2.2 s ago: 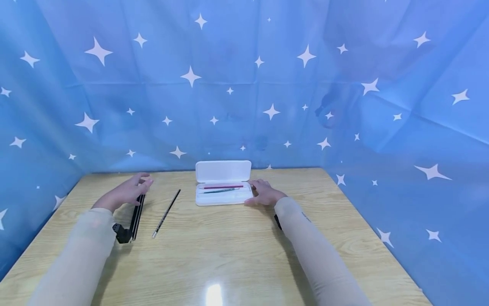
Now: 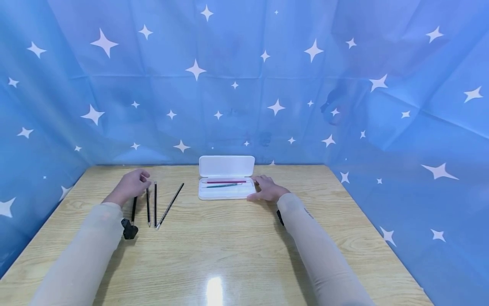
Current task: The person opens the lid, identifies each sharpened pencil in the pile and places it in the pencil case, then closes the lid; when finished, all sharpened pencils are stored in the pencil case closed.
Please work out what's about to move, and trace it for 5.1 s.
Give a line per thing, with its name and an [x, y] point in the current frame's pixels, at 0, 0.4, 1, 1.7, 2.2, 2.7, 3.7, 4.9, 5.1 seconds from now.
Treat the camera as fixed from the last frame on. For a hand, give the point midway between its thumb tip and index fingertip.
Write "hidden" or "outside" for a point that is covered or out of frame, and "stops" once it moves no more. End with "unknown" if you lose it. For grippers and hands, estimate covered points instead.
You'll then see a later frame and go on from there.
black sharpened pencil: [148, 207] [149, 207] [150, 201] [148, 202] [149, 197] [152, 190] [170, 173] [187, 162] [190, 162]
left hand: [156, 180] [156, 190] [155, 201] [156, 195] [158, 189] [162, 183] [179, 166] [194, 155] [196, 155]

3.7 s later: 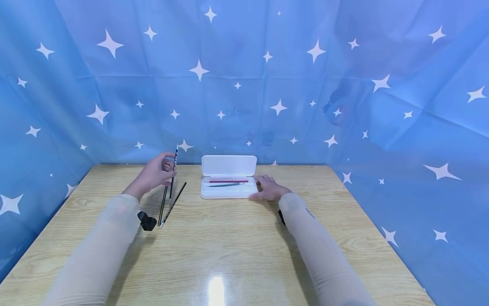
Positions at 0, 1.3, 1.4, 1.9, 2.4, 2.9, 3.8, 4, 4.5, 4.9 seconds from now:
black sharpened pencil: [173, 172] [190, 161] [193, 161] [205, 161] [208, 162] [210, 166] [227, 182] stops
left hand: [182, 165] [196, 155] [199, 154] [211, 155] [215, 157] [218, 161] [230, 175] [225, 172] [206, 160] [204, 155]

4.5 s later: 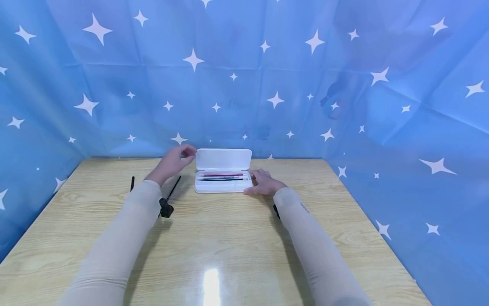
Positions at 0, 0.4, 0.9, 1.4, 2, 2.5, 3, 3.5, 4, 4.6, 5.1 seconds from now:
left hand: [201, 154] [199, 149] [204, 155] [209, 171] [209, 175] [208, 174] [209, 178] stops

